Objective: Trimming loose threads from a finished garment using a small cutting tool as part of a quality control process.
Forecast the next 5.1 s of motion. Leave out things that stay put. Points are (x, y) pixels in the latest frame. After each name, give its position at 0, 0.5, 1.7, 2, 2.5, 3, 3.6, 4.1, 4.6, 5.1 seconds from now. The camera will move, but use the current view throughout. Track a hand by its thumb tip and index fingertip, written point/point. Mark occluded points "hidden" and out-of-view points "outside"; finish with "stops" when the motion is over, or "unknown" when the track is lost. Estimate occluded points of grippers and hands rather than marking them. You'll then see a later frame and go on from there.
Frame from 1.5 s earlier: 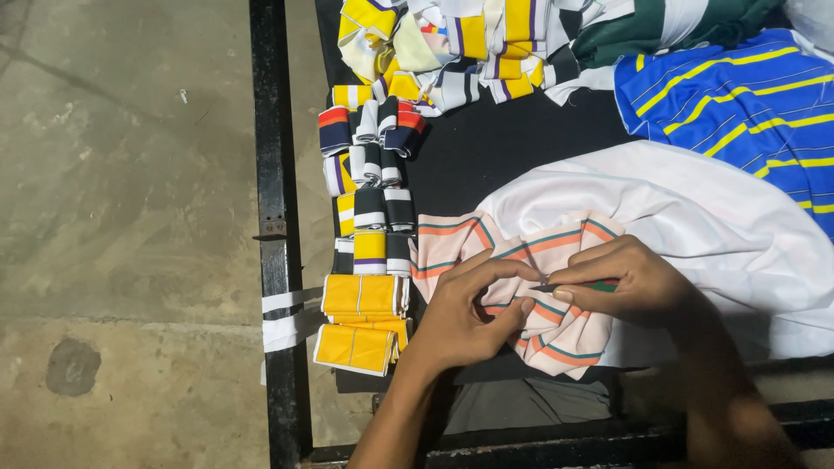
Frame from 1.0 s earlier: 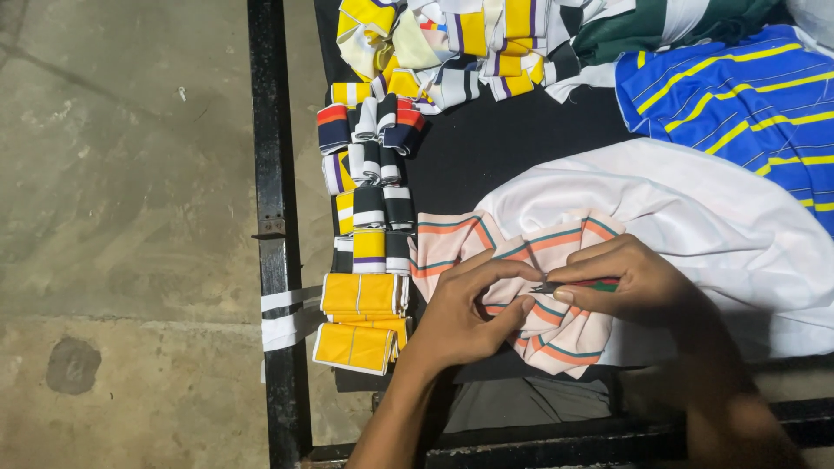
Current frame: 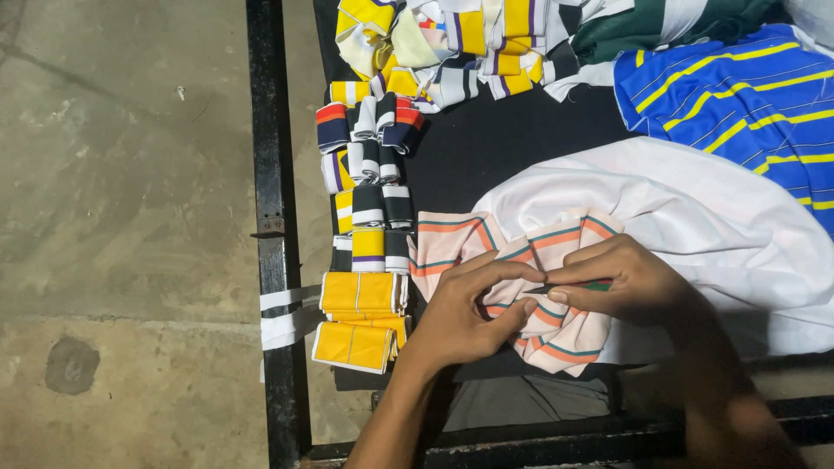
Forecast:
small thread snips: (571, 287) (568, 287) (565, 288) (565, 288) (601, 267) (624, 284) (668, 274) (620, 272) (606, 261) (594, 258)
left hand: (534, 301)/(541, 279) (537, 301)/(542, 279) (537, 306)/(547, 275) (534, 305)/(546, 273) (514, 313)/(543, 295) (546, 309)/(541, 272) (512, 284)/(496, 297) (482, 282)/(534, 252) (512, 272)/(523, 250) (533, 299)/(547, 297)
right hand: (552, 296)/(535, 286) (549, 294)/(536, 289) (551, 291)/(535, 297) (553, 289)/(535, 293) (601, 280)/(570, 269) (626, 301)/(588, 301) (687, 285)/(632, 292) (618, 280)/(585, 287) (598, 271)/(571, 273) (582, 269)/(560, 258)

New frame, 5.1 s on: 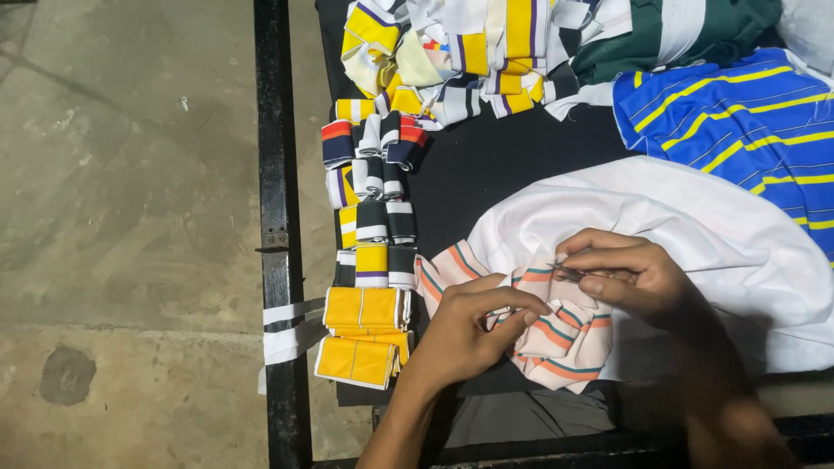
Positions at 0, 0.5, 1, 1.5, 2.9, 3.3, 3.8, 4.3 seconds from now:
small thread snips: (594, 274) (588, 267) (581, 294) (579, 295) (572, 293) stops
left hand: (534, 315)/(548, 313) (528, 301)/(530, 289) (529, 297)/(524, 286) (533, 303)/(533, 284) (536, 306)/(539, 279) (537, 307)/(538, 278) (536, 307)/(540, 280) (538, 308)/(545, 281)
right hand: (583, 284)/(561, 273) (576, 274)/(554, 262) (566, 305)/(549, 294) (563, 305)/(547, 291) (556, 299)/(543, 299) (555, 298)/(540, 297) (558, 300)/(542, 293) (559, 300)/(530, 290)

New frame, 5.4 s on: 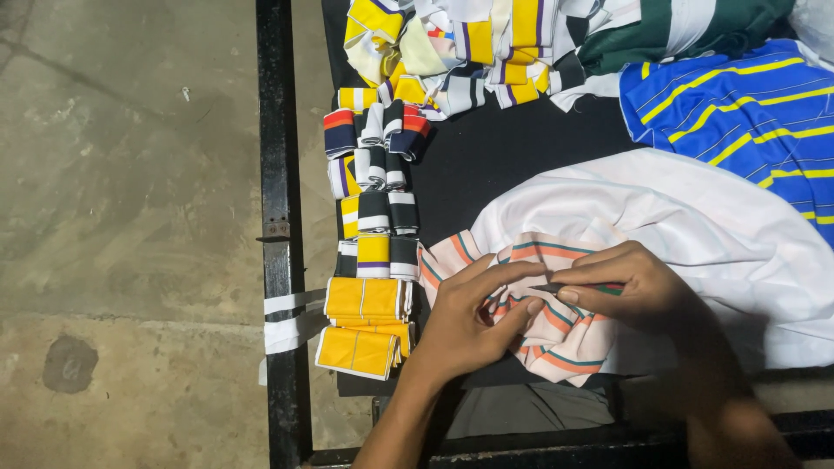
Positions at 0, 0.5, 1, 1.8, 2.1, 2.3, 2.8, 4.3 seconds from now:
small thread snips: (579, 288) (581, 293) (577, 300) (575, 299) (576, 296) (575, 298) (573, 299) (611, 277)
left hand: (540, 303)/(543, 268) (531, 301)/(542, 283) (527, 310)/(545, 291) (528, 310)/(548, 285) (527, 306)/(545, 284) (528, 306)/(545, 282) (530, 310)/(550, 285) (530, 314)/(536, 261)
right hand: (565, 295)/(546, 288) (564, 301)/(545, 295) (561, 310)/(540, 294) (556, 308)/(547, 305) (557, 305)/(543, 300) (557, 304)/(542, 305) (552, 305)/(572, 315) (605, 292)/(575, 284)

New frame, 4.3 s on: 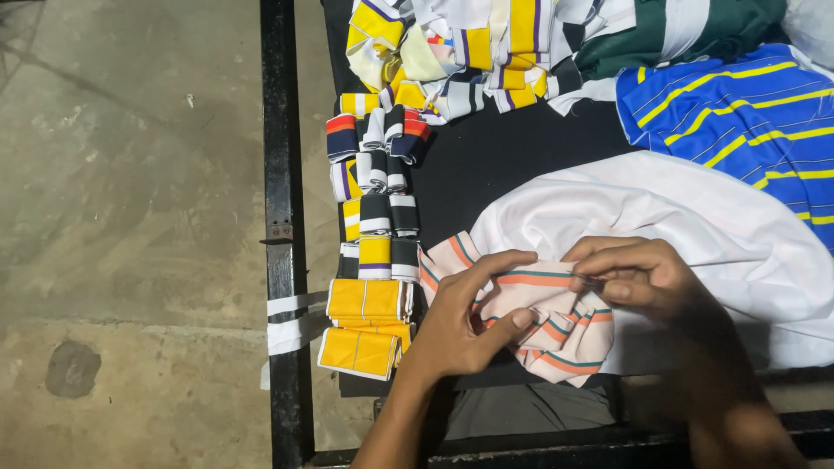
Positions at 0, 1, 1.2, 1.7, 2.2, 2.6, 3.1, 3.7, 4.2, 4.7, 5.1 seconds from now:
small thread snips: (607, 276) (659, 264) (635, 266) (631, 263) (624, 262) (604, 252) (603, 252) (610, 247) (582, 284) stops
left hand: (527, 312)/(533, 261) (486, 257)/(467, 274) (482, 282)/(476, 283) (494, 267)/(479, 289) (511, 272)/(499, 273) (492, 261)/(459, 197) (531, 291)/(526, 292) (532, 291)/(526, 281) (530, 287)/(535, 271) (538, 294)/(538, 271) (539, 295)/(539, 272)
right hand: (602, 291)/(573, 284) (667, 266)/(625, 263) (634, 273)/(608, 262) (627, 270)/(601, 261) (622, 271)/(597, 257) (593, 255)/(571, 249) (590, 256)/(570, 250) (603, 255)/(582, 241) (568, 294)/(551, 289) stops

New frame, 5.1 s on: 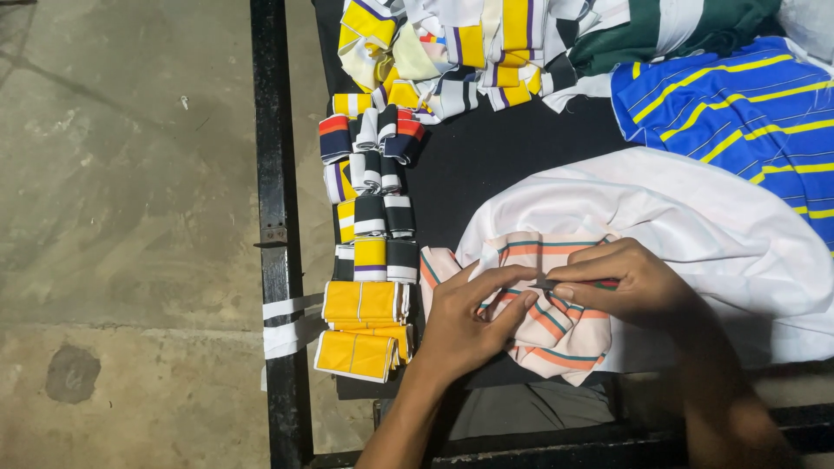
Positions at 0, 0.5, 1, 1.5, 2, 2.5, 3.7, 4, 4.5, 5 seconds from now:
right hand: (560, 292)/(545, 284) (550, 294)/(538, 289) (552, 294)/(537, 285) (561, 293)/(545, 281) (553, 297)/(539, 286) (551, 297)/(541, 291) (551, 295)/(528, 287) (551, 293)/(524, 283) (551, 295)/(526, 284) (556, 292)/(531, 286)

